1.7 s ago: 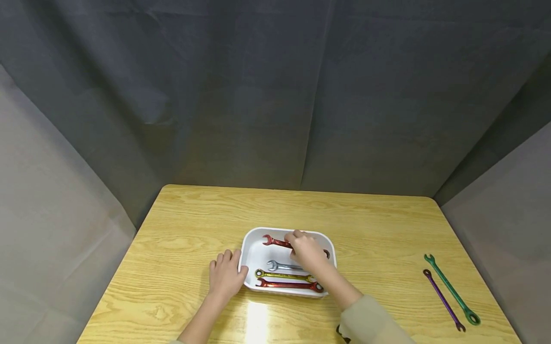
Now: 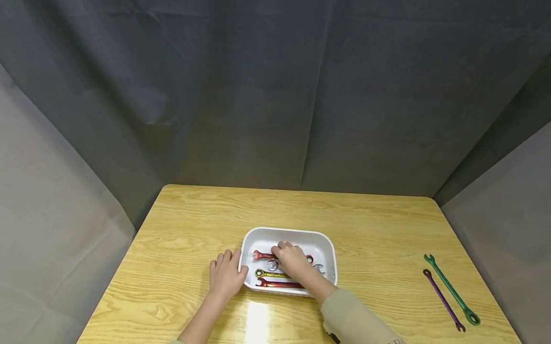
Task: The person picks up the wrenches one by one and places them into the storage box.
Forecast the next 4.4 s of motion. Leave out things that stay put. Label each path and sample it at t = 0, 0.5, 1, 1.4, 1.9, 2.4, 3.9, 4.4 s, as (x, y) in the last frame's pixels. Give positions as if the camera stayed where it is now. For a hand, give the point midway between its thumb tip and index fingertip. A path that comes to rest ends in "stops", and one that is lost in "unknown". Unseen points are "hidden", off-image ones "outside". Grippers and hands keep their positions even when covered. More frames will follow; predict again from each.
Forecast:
right hand: (285, 254) (286, 256) (287, 258) (287, 258) (284, 257) (282, 256) (322, 238) unknown

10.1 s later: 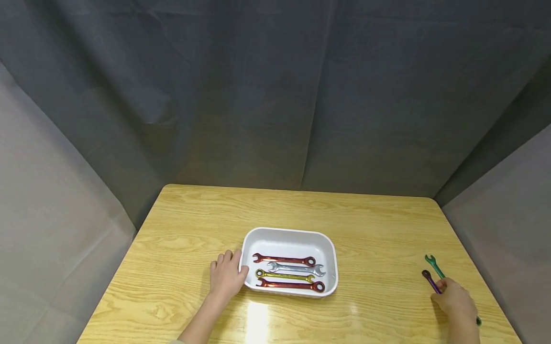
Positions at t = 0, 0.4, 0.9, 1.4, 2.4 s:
purple combination wrench: (443, 299) (444, 297) (438, 286) (428, 276) hidden
right hand: (438, 290) (438, 286) (431, 272) (421, 264) unknown

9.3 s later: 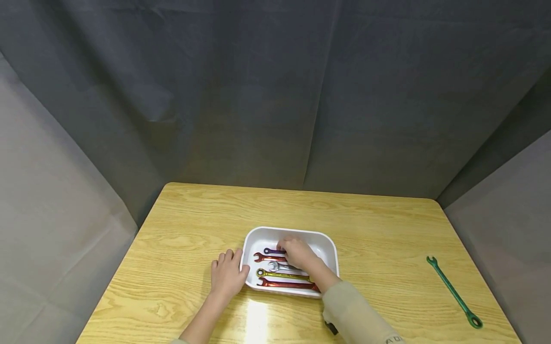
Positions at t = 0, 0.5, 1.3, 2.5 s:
right hand: (290, 250) (289, 249) (296, 246) (336, 232)

